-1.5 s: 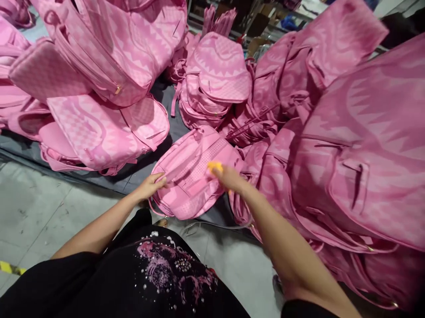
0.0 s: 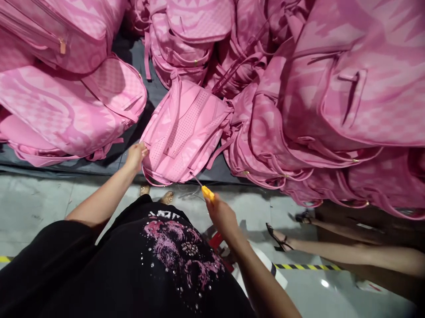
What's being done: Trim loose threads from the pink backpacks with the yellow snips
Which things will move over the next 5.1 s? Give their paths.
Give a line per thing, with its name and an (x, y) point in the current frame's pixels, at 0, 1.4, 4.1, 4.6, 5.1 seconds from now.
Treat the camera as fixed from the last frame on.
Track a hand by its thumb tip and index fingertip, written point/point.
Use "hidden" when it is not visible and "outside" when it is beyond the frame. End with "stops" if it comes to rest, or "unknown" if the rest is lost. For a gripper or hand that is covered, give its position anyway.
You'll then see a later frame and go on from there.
yellow snips tool: (208, 193) (177, 201) (209, 144) (196, 167) (191, 159)
pink patterned backpack: (185, 133) (186, 128) (171, 109) (173, 110) (185, 110)
left hand: (143, 141)/(145, 142) (154, 129)/(168, 139) (181, 95)/(172, 106) (183, 92)/(176, 103) (191, 94)/(182, 104)
right hand: (208, 200)/(211, 202) (173, 208)/(177, 209) (207, 143)/(213, 147) (194, 165)/(190, 175) (195, 153)/(184, 164)

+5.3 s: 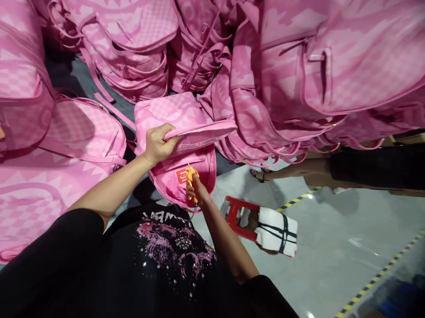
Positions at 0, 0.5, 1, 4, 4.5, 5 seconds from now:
yellow snips tool: (192, 177) (218, 174) (220, 174) hidden hidden (238, 191)
pink patterned backpack: (177, 148) (177, 149) (184, 159) outside stops
pink patterned backpack: (21, 84) (21, 84) (21, 84) hidden outside (211, 196)
left hand: (184, 134)/(174, 138) (185, 142)/(177, 143) (184, 150)/(178, 153) unknown
right hand: (194, 169)/(190, 182) (212, 181)/(226, 183) (218, 167)/(220, 181) unknown

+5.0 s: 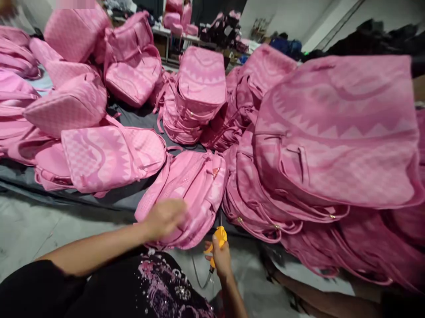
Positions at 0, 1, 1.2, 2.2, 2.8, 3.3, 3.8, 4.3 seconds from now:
yellow snips tool: (219, 238) hidden hidden (218, 154) (219, 177) (211, 204) (186, 210) (202, 213)
pink patterned backpack: (185, 196) (183, 173) (181, 169) (171, 157) (181, 164) (184, 166) (186, 166) (188, 164)
left hand: (171, 204)/(178, 194) (167, 174)/(165, 165) (153, 171)/(153, 171) (175, 172)/(173, 161) (181, 183)/(183, 186) (182, 185)/(178, 173) (160, 171)/(166, 176) (157, 167)/(170, 174)

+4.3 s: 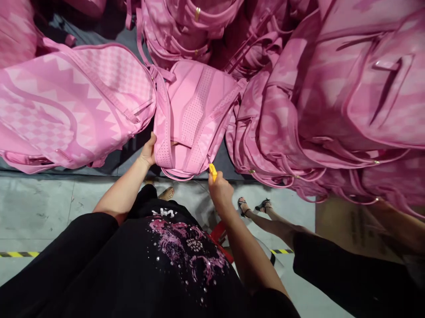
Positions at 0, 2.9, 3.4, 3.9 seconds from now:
yellow snips tool: (212, 172) hidden (227, 139) hidden
pink patterned backpack: (194, 119) (194, 117) (187, 102) (191, 106)
left hand: (151, 128)/(170, 134) (210, 104)/(194, 111) (202, 83)/(189, 98) (202, 81)/(190, 95)

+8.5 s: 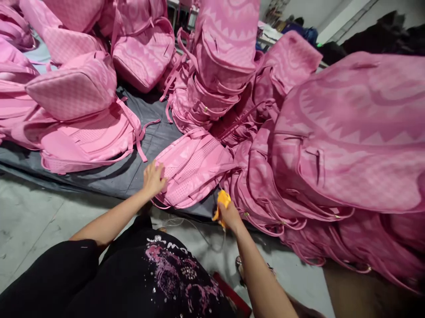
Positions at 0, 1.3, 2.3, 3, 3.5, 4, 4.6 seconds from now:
yellow snips tool: (223, 201) (245, 159) (215, 226) (193, 216) (194, 223) (168, 228) (174, 236)
pink patterned backpack: (191, 170) (188, 165) (193, 170) (199, 164) (198, 161) (196, 160) (191, 164)
left hand: (167, 178)/(164, 163) (188, 195)/(189, 176) (171, 172)/(168, 169) (165, 164)/(168, 171) (164, 157)/(176, 167) (171, 158)/(176, 168) (179, 189)/(194, 177)
right hand: (222, 201)/(224, 203) (233, 169)/(239, 168) (216, 231)/(220, 232) (189, 221)/(192, 224) (189, 228)/(192, 231) (162, 230)/(165, 234) (170, 239)/(173, 239)

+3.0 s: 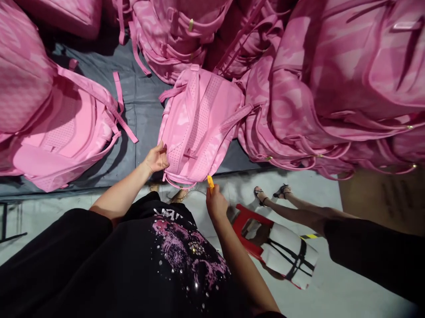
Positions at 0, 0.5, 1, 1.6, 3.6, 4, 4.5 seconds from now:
yellow snips tool: (211, 183) (214, 190) (189, 204) (198, 210) (196, 117) (183, 168) (189, 152)
pink patterned backpack: (201, 126) (198, 122) (195, 122) (191, 130) (137, 93) (143, 99) (146, 91)
left hand: (161, 142)/(168, 148) (157, 134)/(174, 140) (164, 133)/(174, 141) (187, 163)/(199, 145) (153, 88)/(148, 101) (148, 77)/(146, 90) (162, 89)/(157, 99)
right hand: (208, 189)/(212, 190) (210, 197)/(214, 198) (185, 209)/(188, 209) (195, 215)/(198, 212) (194, 114)/(204, 122) (186, 162)/(189, 168) (191, 145)/(184, 152)

